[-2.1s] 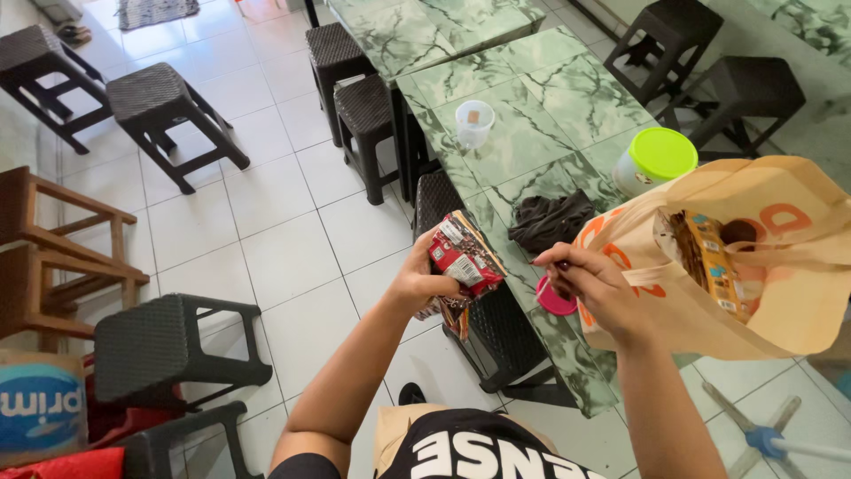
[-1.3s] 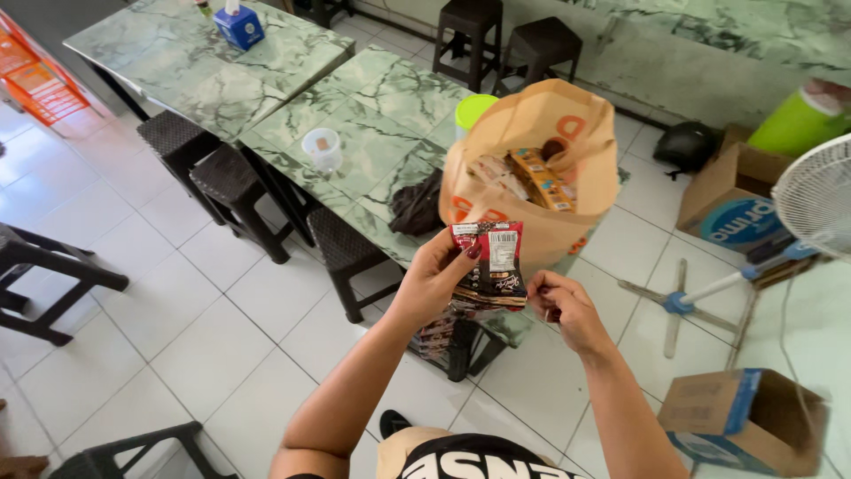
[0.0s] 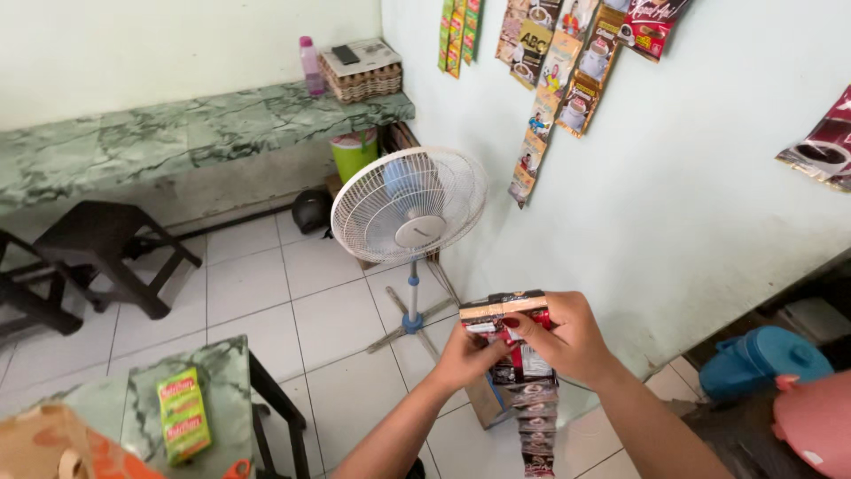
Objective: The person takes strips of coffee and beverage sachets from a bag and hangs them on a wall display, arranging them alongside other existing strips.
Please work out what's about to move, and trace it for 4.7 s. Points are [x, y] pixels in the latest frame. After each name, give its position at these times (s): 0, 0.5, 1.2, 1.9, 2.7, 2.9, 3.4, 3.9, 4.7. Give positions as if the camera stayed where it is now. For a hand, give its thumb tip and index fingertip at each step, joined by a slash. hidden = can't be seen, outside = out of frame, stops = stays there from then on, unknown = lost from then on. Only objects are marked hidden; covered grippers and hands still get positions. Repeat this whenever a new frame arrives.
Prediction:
red and black Kapal Api coffee sachet strip: [519, 353] [600, 255] [649, 215] [745, 161] [812, 140] [805, 142] [781, 138] [781, 142] [817, 126]
left hand: [512, 345]/[516, 315] [595, 209]/[601, 209] [671, 139]/[677, 140] [697, 140]/[710, 124] [738, 112]/[751, 99] [735, 114]/[749, 101] [720, 122]/[731, 111] [743, 82]/[756, 67] [768, 65]/[771, 35]
right hand: [512, 317]/[509, 313] [625, 252]/[641, 237] [654, 207]/[649, 197] unknown

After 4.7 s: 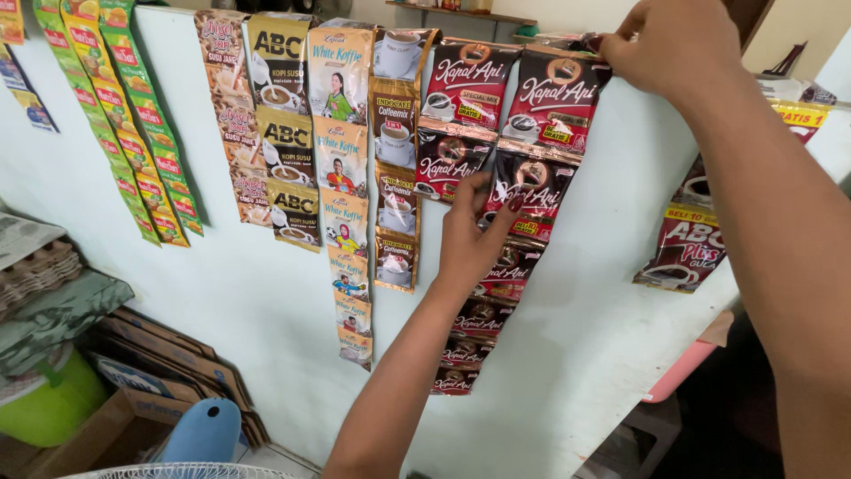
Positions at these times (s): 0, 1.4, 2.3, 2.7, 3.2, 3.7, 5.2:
red and black Kapal Api coffee sachet strip: [525, 206] [494, 228] [491, 255] [407, 294] [395, 272] [372, 307] [340, 278]
left hand: [511, 206]/[494, 178] [459, 260]/[461, 253] [448, 374]/[452, 369] [406, 454]/[413, 449] [413, 456]/[394, 455] [483, 460]/[444, 442] outside/[454, 477]
right hand: [602, 46]/[627, 41] [545, 129]/[565, 134] [550, 370]/[558, 376] outside [643, 460]/[640, 462] [707, 418]/[705, 441] [498, 251]/[471, 251]

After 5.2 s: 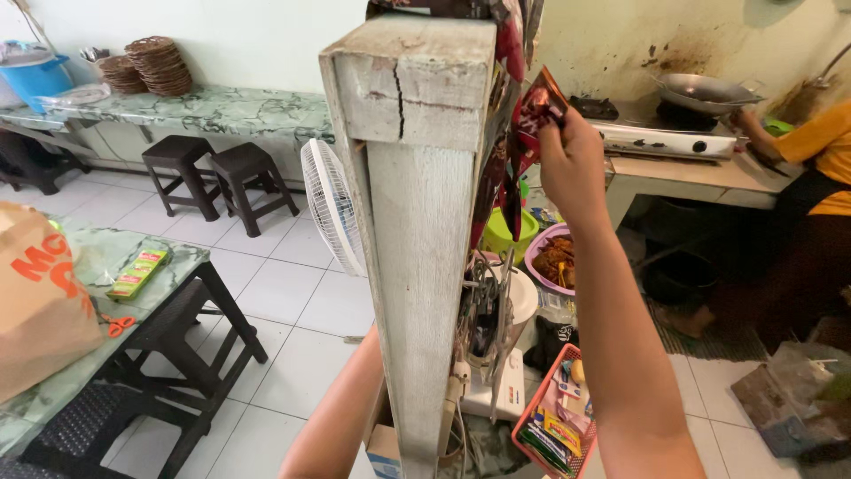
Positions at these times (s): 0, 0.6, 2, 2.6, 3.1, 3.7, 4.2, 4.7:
red and black Kapal Api coffee sachet strip: [532, 126] [557, 219] [510, 95] [514, 119] [519, 106] [515, 105] [500, 106] [514, 101]
left hand: [427, 257]/[449, 260] [421, 258]/[442, 258] [417, 265]/[436, 262] [411, 260]/[429, 256] [415, 273]/[432, 268] [417, 274]/[433, 269] [414, 271]/[429, 265] [401, 272]/[405, 266]
right hand: [543, 114]/[534, 106] [587, 215]/[585, 223] [502, 246]/[500, 237] [479, 209]/[506, 195] [474, 203]/[506, 209] [495, 212]/[495, 212] [499, 250]/[494, 238] [527, 263]/[521, 253]

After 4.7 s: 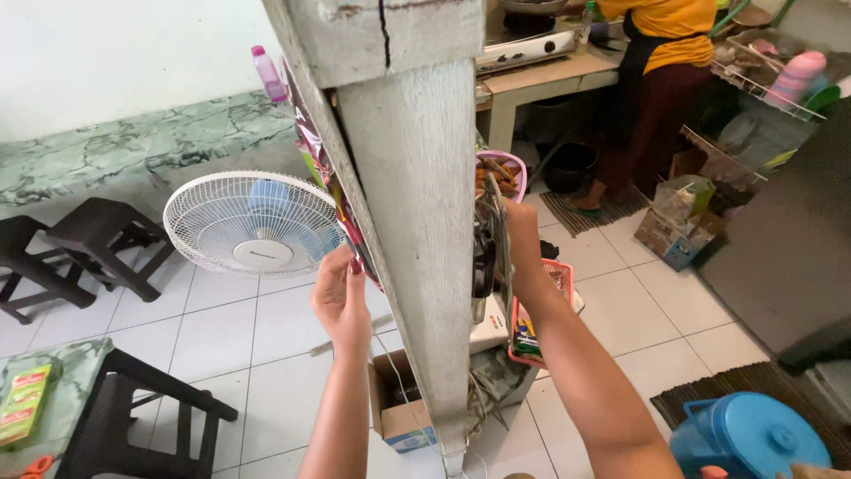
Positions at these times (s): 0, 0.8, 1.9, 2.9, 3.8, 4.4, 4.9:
red and black Kapal Api coffee sachet strip: [440, 54] [456, 40] stops
left hand: [359, 266]/[361, 259] [413, 357]/[350, 328] [486, 364]/[379, 363] [477, 371]/[392, 365] [465, 415]/[414, 371] outside/[398, 464] [663, 463]/[645, 456]
right hand: [477, 215]/[468, 207] [453, 183]/[442, 172] [445, 178]/[433, 178] [510, 175]/[484, 161] [678, 336]/[603, 342] outside [495, 136]/[480, 132]

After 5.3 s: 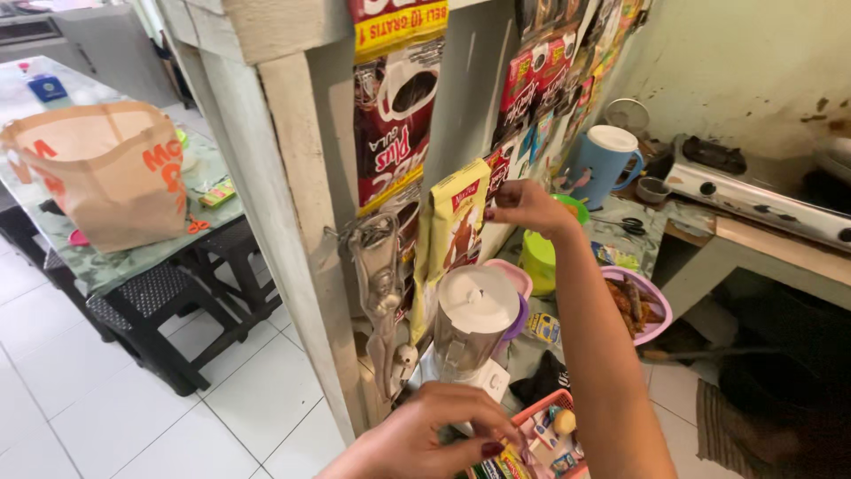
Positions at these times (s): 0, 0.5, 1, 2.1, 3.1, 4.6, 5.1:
red and black Kapal Api coffee sachet strip: [512, 120] [546, 127] [633, 130] [464, 92] [494, 95] [494, 95] [462, 187]
left hand: [492, 448]/[511, 437] [554, 254]/[563, 221] [516, 226]/[499, 187] [513, 245]/[492, 217] [547, 296]/[543, 254] [302, 197]/[314, 205] [447, 200]/[449, 151]
right hand: [486, 213]/[491, 207] [559, 209]/[555, 212] [691, 171]/[688, 142] [488, 145]/[501, 139] [524, 137]/[532, 136] [560, 143]/[580, 152] [599, 156]/[615, 168]

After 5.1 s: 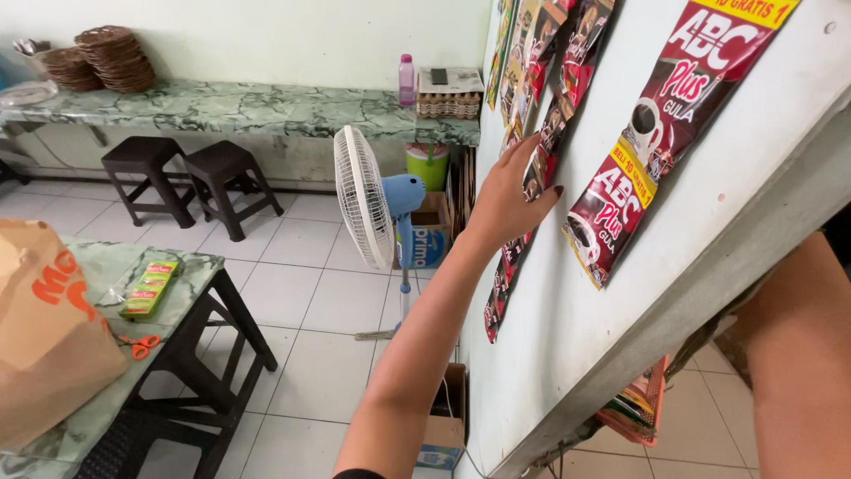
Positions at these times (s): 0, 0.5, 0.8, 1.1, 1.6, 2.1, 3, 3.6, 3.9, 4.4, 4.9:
red and black Kapal Api coffee sachet strip: [543, 166] [578, 109] [604, 64] [601, 30] [571, 86] [564, 119] [592, 44] [657, 46] stops
left hand: [552, 183]/[537, 131] [581, 136]/[570, 97] [584, 117]/[589, 91] [574, 83]/[581, 59] [568, 104]/[565, 73] [558, 121]/[558, 92] [454, 210]/[459, 205] [430, 267]/[431, 259] [429, 289]/[430, 280] [453, 404]/[459, 382] outside
right hand: [655, 99]/[663, 107] [662, 96]/[663, 103] [667, 95]/[664, 101] [667, 92]/[660, 97] [645, 85]/[637, 88] [633, 86]/[624, 85] [542, 172]/[530, 133] [606, 157]/[593, 150] [677, 221]/[666, 222] outside outside

